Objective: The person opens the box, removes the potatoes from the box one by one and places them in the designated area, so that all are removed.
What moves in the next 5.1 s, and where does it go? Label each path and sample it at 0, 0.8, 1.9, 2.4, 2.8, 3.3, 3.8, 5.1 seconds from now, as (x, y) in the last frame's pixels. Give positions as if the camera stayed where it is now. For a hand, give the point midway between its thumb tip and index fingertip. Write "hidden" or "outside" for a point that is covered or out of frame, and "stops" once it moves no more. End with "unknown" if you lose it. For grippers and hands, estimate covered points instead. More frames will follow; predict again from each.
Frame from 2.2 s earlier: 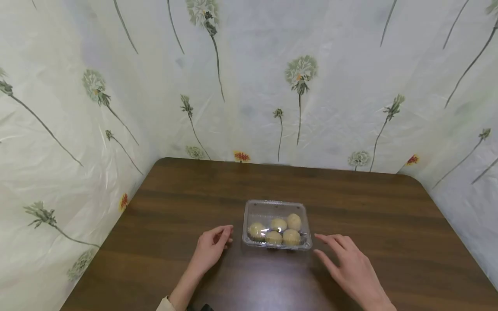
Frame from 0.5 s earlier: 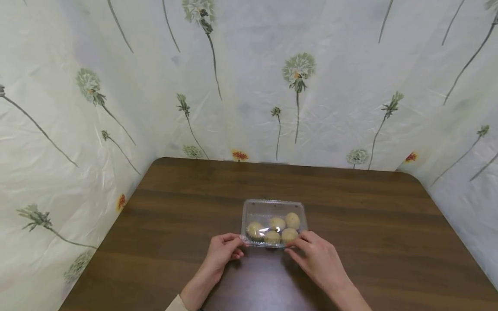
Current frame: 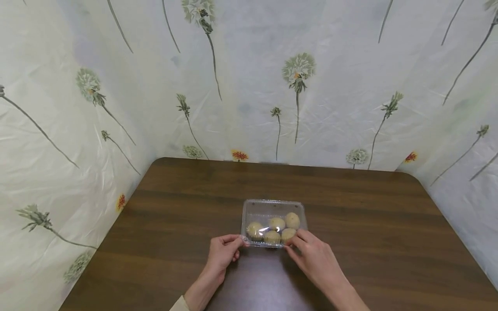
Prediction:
right hand: (295, 243) (294, 243) (304, 229) (314, 239) (309, 235) (299, 230) (297, 232) (296, 235)

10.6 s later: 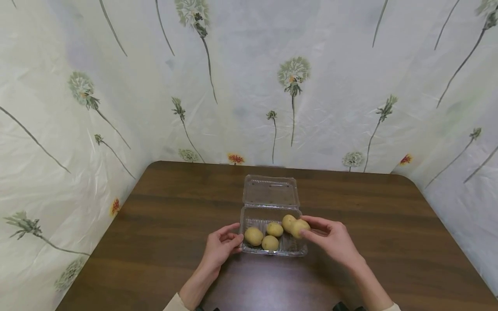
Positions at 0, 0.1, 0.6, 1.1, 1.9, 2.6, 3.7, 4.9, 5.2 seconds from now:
small yellow potato: (300, 229) (302, 229) (306, 226) (311, 226) (319, 224) (325, 224) (330, 227) stops
right hand: (309, 222) (310, 222) (317, 220) (321, 219) (328, 217) (334, 216) (338, 218) stops

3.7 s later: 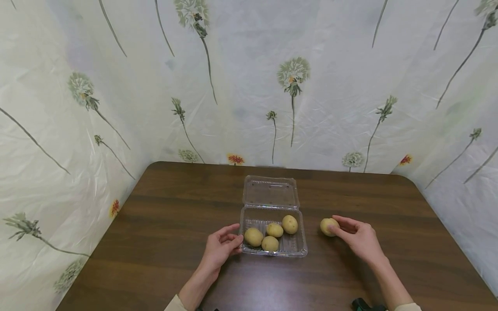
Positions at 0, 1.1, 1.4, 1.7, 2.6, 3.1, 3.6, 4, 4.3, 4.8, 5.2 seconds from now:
right hand: (338, 218) (340, 217) (340, 216) (340, 215) (346, 221) (344, 231) (338, 234) (331, 233) (325, 230) (316, 225) (308, 222)

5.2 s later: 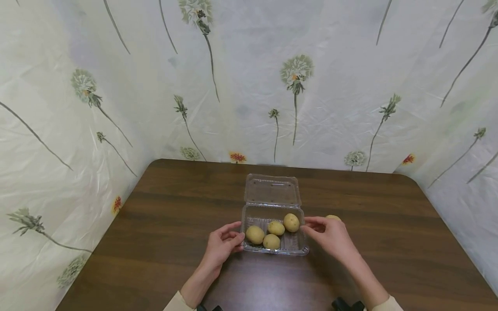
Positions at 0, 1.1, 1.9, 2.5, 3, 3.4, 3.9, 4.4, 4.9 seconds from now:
right hand: (310, 221) (296, 214) (293, 218) (291, 221) (290, 221) (291, 220) (291, 219) (293, 217) (296, 216)

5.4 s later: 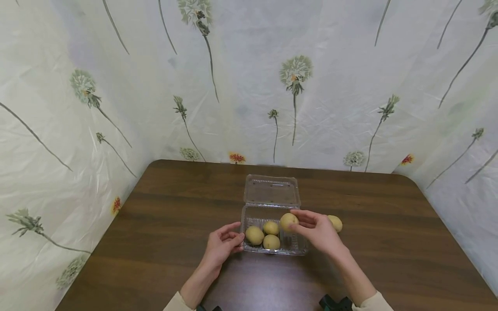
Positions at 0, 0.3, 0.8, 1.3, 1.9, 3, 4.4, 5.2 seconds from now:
small yellow potato: (289, 223) (291, 223) (293, 226) (295, 227) (298, 230) (305, 233) (322, 238) (328, 238)
right hand: (298, 216) (299, 217) (302, 219) (305, 220) (307, 223) (315, 226) (332, 228) (338, 228)

